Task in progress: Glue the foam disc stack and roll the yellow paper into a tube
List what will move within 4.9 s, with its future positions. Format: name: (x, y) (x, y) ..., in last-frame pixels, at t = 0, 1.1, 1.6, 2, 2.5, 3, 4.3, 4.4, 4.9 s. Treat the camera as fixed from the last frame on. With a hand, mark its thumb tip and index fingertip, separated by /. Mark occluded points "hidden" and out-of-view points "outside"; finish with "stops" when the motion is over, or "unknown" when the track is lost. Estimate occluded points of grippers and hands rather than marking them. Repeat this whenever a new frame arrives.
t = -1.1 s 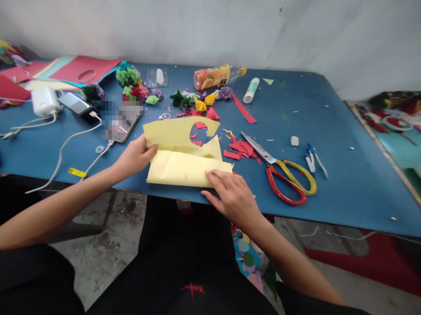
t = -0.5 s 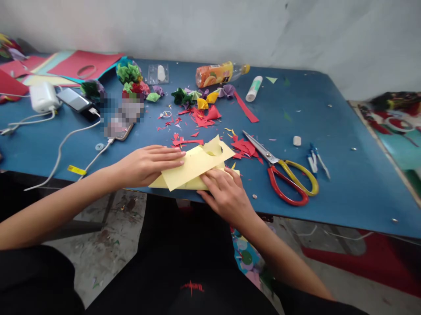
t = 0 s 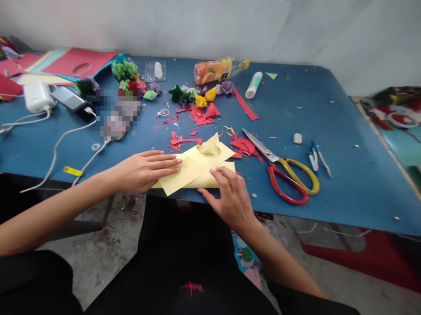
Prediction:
yellow paper sheet: (194, 168) (194, 168) (189, 169) (189, 169) (190, 169) (195, 164) (193, 165) (191, 166) (192, 158)
left hand: (160, 173)/(181, 172) (187, 189)/(183, 160) (194, 146)/(185, 154) (204, 146)/(182, 159) (192, 143)/(180, 151) (192, 180)/(197, 173) (196, 177)/(200, 175) (198, 177)/(200, 175) (209, 174)/(206, 171)
right hand: (202, 186)/(208, 169) (200, 186)/(202, 172) (200, 185)/(201, 171) (201, 186)/(201, 171) (201, 185)/(202, 172) (205, 189)/(203, 180) (184, 117)/(185, 116) (174, 91)/(175, 91) (161, 81)/(160, 75)

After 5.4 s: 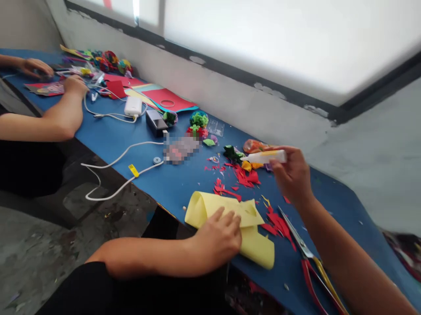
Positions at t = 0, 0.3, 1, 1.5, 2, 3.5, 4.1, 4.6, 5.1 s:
yellow paper sheet: (229, 220) (227, 227) (225, 215) (226, 214) (225, 212) stops
white glue bottle with yellow label: (266, 157) (303, 217) (279, 236) (319, 245) (275, 233) (269, 240) (273, 236) (271, 235) (302, 252)
left hand: (236, 233)/(236, 227) (236, 265)/(239, 246) (238, 266)/(239, 245) (241, 263)/(239, 244) (242, 260)/(238, 245) (245, 259)/(239, 246) (247, 260)/(239, 248) (248, 262)/(241, 242) (248, 263)/(240, 244)
right hand: (268, 157)/(270, 147) (310, 218)/(313, 200) (271, 234)/(278, 224) (298, 245)/(308, 230) (280, 235)/(285, 220) (256, 235)/(258, 228) (262, 242)/(270, 226) (251, 236)/(257, 224) (269, 248)/(288, 235)

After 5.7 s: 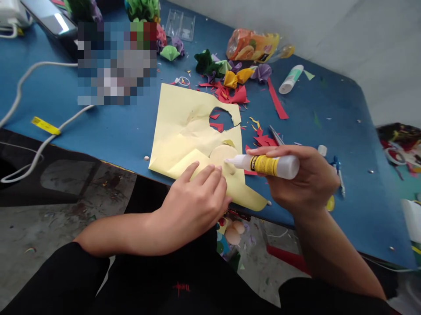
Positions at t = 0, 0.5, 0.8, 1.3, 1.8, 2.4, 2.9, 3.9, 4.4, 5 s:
white glue bottle with yellow label: (265, 164) (263, 171) (265, 175) (269, 175) (294, 170) (302, 160) (306, 155) (276, 169) (274, 174) (277, 173)
left hand: (232, 192)/(223, 176) (232, 193)/(223, 176) (231, 192)/(223, 176) (231, 192)/(224, 178) (229, 197)/(226, 177) (215, 201)/(223, 177) (212, 191)/(222, 174) (222, 191)/(225, 169) stops
right hand: (250, 166)/(266, 152) (248, 171)/(267, 156) (252, 173)/(269, 161) (251, 174)/(265, 164) (265, 170)/(295, 155) (264, 170)/(292, 145) (263, 164)/(291, 140) (251, 172)/(267, 158) (254, 173)/(275, 163) (258, 171)/(277, 163)

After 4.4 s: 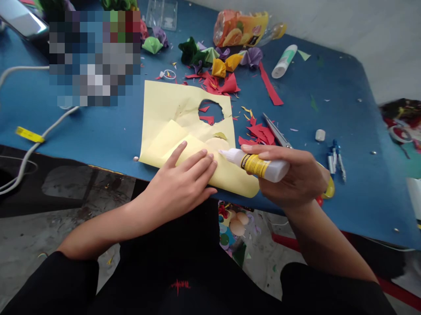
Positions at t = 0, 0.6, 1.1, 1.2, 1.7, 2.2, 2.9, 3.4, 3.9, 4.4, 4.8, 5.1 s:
yellow paper sheet: (189, 136) (189, 136) (189, 135) (189, 135) (188, 134) (188, 133) (186, 134) (188, 135) (190, 137) (192, 138) (190, 141) (191, 149)
white glue bottle with yellow label: (255, 164) (260, 163) (265, 160) (250, 160) (250, 161) (249, 160) (246, 158) (297, 126) (300, 72) (291, 79) stops
left hand: (215, 186)/(217, 162) (217, 187)/(217, 163) (217, 186)/(218, 163) (217, 185)/(218, 163) (217, 184)/(218, 162) (217, 183)/(217, 163) (210, 176)/(216, 164) (207, 177)/(216, 163) (210, 177)/(218, 163) stops
right hand: (246, 164)/(262, 152) (250, 162)/(265, 152) (246, 159)/(267, 146) (244, 159)/(264, 144) (241, 166)/(258, 147) (242, 168)/(259, 151) (240, 164)/(255, 150) (298, 130)/(285, 109) (272, 92)/(268, 101) (202, 92)/(199, 91) (210, 90)/(206, 97) (229, 143)/(215, 145)

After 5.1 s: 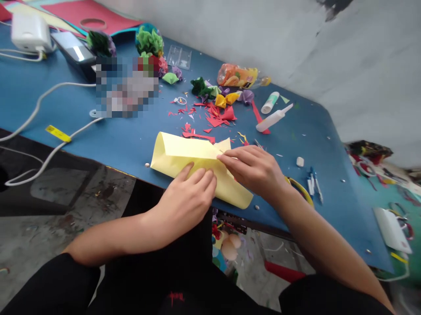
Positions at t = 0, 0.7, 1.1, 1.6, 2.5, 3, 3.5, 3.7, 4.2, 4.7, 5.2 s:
left hand: (211, 188)/(215, 175) (212, 189)/(215, 178) (210, 189)/(215, 177) (210, 190)/(216, 177) (212, 189)/(216, 177) (213, 191)/(215, 177) (212, 190)/(215, 175) (212, 191)/(215, 176) (191, 177)/(191, 165) (196, 144)/(192, 140) (187, 138)/(184, 137)
right hand: (228, 160)/(216, 160) (230, 149)/(213, 145) (227, 167)/(212, 164) (240, 136)/(229, 132) (218, 132)/(210, 133) (223, 161)/(215, 160) (226, 168)/(214, 168) (225, 169)/(214, 167) (221, 170)/(208, 165) stops

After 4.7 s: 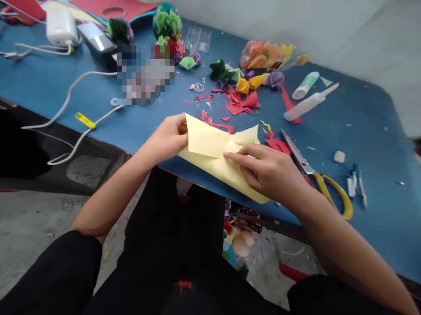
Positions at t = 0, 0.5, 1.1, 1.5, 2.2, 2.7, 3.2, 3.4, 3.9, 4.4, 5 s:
yellow paper sheet: (217, 155) (215, 155) (222, 152) (224, 156) (227, 160) (227, 161) (221, 161) (221, 167) (228, 178) (232, 170) (232, 170)
left hand: (213, 132)/(208, 128) (203, 125)/(200, 125) (220, 163)/(227, 155) (217, 163)/(227, 157) (226, 159)/(228, 158) (191, 147)/(189, 132) (189, 179)/(184, 161) (213, 219)/(220, 209) (216, 216)/(217, 209) (211, 150)/(230, 148) (208, 149)/(229, 157)
right hand: (239, 160)/(225, 155) (239, 161)/(223, 156) (247, 162)/(227, 159) (258, 160)/(232, 142) (290, 157)/(309, 121) (273, 147)/(261, 134) (251, 177)/(251, 171) (264, 168)/(266, 159) (235, 215)/(247, 210) (238, 221)/(265, 220) (259, 164)/(241, 153)

